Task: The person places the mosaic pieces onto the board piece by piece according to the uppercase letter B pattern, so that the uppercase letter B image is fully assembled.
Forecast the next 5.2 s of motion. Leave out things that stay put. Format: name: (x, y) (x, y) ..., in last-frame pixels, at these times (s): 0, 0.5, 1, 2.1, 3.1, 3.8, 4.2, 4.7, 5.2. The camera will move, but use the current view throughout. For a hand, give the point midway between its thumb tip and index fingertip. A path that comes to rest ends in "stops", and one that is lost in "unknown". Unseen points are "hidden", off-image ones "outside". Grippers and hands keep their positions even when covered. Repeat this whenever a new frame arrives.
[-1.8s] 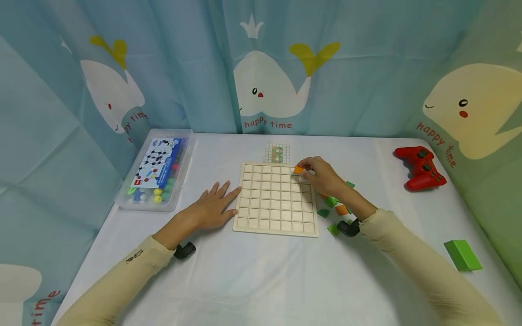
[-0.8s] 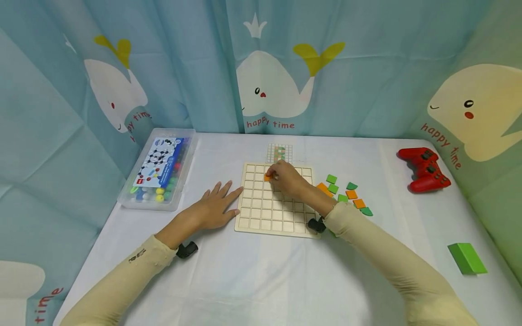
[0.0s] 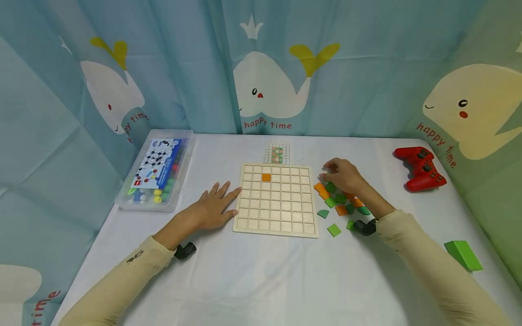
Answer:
light green square tile: (326, 175) (324, 173) (324, 174) (276, 178) stops
dark green quarter-circle tile: (349, 185) (349, 185) (349, 185) (349, 185) hidden (345, 179) (341, 175) (340, 176) (309, 173)
right hand: (332, 171) (332, 174) (334, 174) (286, 179) (336, 173) (353, 181) (352, 176) (349, 176) (320, 173)

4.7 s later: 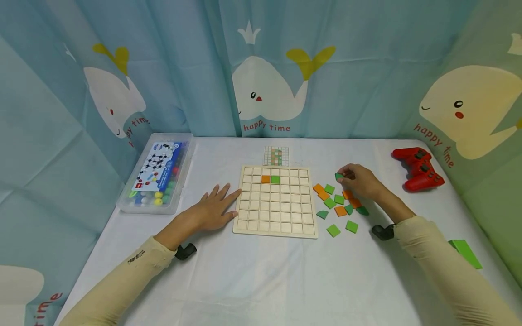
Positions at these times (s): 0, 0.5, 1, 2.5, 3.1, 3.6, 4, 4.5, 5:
dark green quarter-circle tile: (338, 177) (307, 174) (285, 179) stops
light green square tile: (329, 188) (329, 188) (329, 188) (329, 183) (331, 181) (306, 173) (273, 187) (266, 189) (265, 188)
right hand: (348, 177) (319, 174) (295, 181) (341, 183) (341, 181) (316, 174) (284, 187) (275, 190) (276, 190)

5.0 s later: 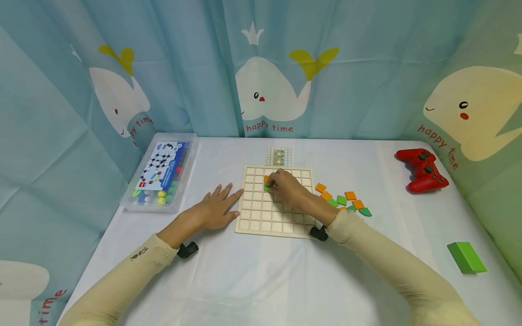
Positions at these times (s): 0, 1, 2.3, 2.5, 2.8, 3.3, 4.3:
orange square tile: (321, 187) (321, 187) (316, 180) (305, 180) (291, 186) (287, 189) (287, 189)
right hand: (278, 190) (325, 179) (327, 180) (316, 180) (302, 187) (298, 192) (359, 193)

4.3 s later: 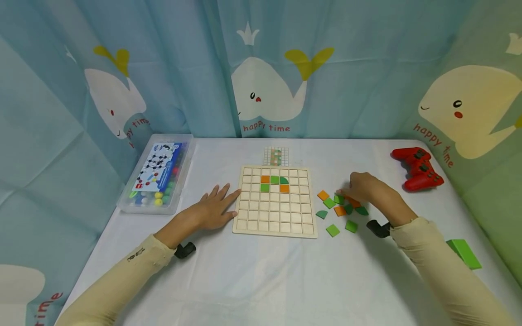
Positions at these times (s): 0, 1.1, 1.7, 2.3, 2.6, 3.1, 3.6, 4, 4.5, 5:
orange square tile: hidden (338, 184) (336, 182) (280, 190) (267, 195) stops
light green square tile: (338, 199) (338, 199) (338, 199) (338, 199) (338, 199) (338, 199) (338, 197) (338, 196) (337, 189) (326, 184)
right hand: (356, 192) (349, 185) (346, 182) (291, 191) (278, 197) (276, 200) (327, 194) (347, 197) (347, 190) (336, 186)

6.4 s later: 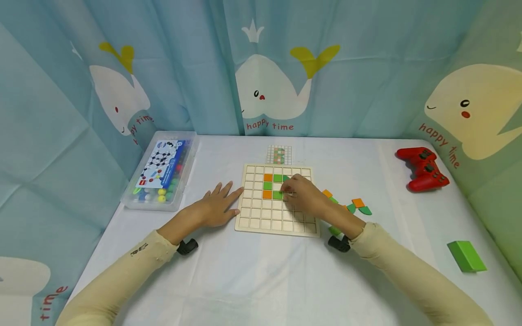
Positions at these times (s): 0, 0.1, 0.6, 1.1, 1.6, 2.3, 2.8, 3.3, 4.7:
dark green quarter-circle tile: (365, 210) (365, 210) (365, 208) (365, 206) (366, 205) (366, 205) (332, 193) (289, 194) (287, 195)
right hand: (295, 196) (302, 195) (365, 205) (375, 208) (376, 207) (376, 206) (341, 196) (299, 197) (324, 186)

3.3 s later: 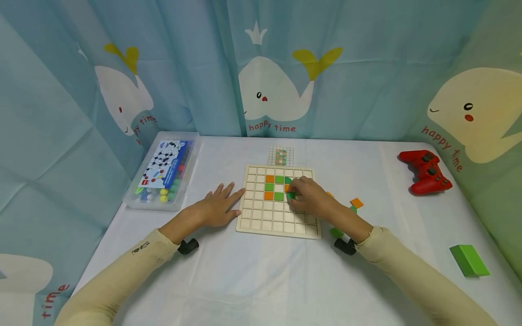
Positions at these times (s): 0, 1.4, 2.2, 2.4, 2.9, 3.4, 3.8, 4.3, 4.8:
light green square tile: (333, 204) (333, 204) (333, 204) (333, 204) (333, 203) (333, 200) (309, 195) (272, 203) (267, 205)
right hand: (300, 198) (325, 188) (369, 202) (365, 200) (345, 203) (343, 201) (320, 196) (283, 205) (278, 210)

